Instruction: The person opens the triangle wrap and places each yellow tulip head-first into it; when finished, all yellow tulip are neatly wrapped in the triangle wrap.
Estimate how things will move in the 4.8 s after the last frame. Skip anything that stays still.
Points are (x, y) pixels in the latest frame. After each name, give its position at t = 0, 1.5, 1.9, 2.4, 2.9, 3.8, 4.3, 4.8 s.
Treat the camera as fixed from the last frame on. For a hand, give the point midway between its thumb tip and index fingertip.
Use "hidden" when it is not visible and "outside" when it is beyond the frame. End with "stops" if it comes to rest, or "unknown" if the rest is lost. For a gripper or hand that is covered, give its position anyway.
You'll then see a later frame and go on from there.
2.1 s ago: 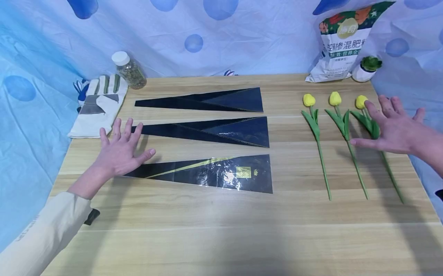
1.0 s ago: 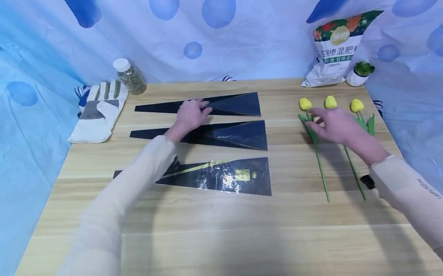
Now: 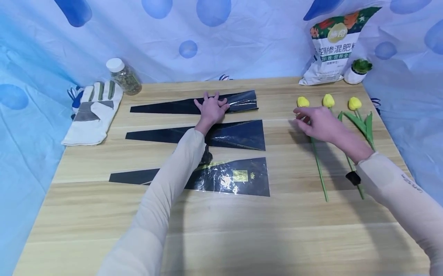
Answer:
yellow tulip: (314, 142) (314, 142) (312, 141) (312, 141) (313, 100) (313, 46) (306, 46) (289, 66)
right hand: (292, 116) (313, 148) (313, 149) (314, 145) (312, 105) (305, 53) (295, 54) (274, 72)

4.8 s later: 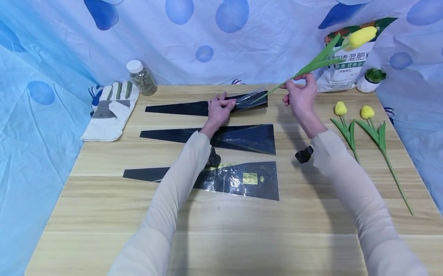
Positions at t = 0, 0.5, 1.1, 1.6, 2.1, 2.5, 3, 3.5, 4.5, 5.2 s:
yellow tulip: (303, 72) (290, 81) (282, 90) (276, 91) (266, 103) (268, 102) stops
right hand: (288, 78) (276, 86) (270, 93) (265, 95) (264, 102) (288, 97) (294, 94) (294, 95) (299, 97) (296, 99)

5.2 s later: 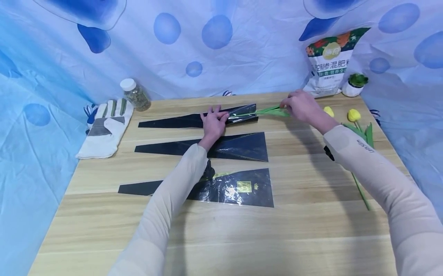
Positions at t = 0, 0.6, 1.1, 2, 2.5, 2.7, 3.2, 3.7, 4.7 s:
yellow tulip: (259, 112) (251, 114) (240, 116) (235, 117) (235, 117) (234, 117) (235, 116) (238, 115) (214, 116)
right hand: (283, 106) (271, 110) (261, 112) (267, 110) (269, 113) (266, 112) (260, 111) (253, 107) (272, 119)

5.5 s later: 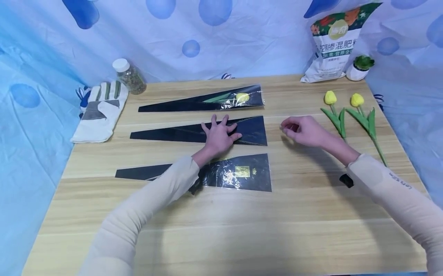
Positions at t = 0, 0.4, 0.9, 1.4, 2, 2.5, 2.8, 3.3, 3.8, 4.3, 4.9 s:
yellow tulip: (343, 136) (343, 136) (343, 136) (343, 136) (343, 136) (343, 136) (343, 136) (343, 136) (357, 151) (356, 153) (361, 147)
left hand: (236, 129) (235, 130) (235, 130) (233, 128) (230, 126) stops
right hand: (281, 129) (281, 131) (283, 131) (301, 128) (309, 127) (336, 127) (349, 137) (346, 143) (346, 143) (347, 145) (346, 133)

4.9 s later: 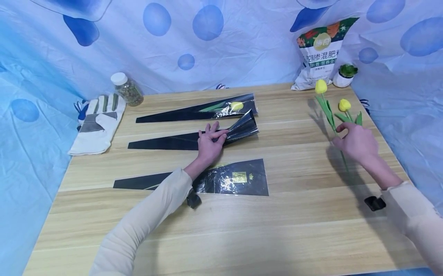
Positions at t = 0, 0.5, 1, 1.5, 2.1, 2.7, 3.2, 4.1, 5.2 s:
yellow tulip: (334, 130) (330, 112) (321, 100) (319, 91) (303, 82) (283, 90) (272, 99) (271, 109) (267, 119)
right hand: (336, 135) (326, 117) (315, 107) (311, 97) (293, 87) (272, 96) (262, 104) (261, 112) (256, 122)

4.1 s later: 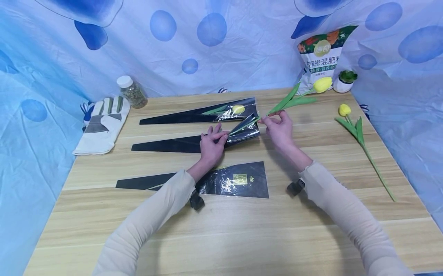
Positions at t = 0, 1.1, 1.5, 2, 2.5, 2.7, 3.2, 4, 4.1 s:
yellow tulip: (272, 112) (268, 122) (267, 126) (259, 131) stops
right hand: (262, 114) (257, 124) (255, 130) (253, 135) (284, 121) (285, 119) (281, 122) stops

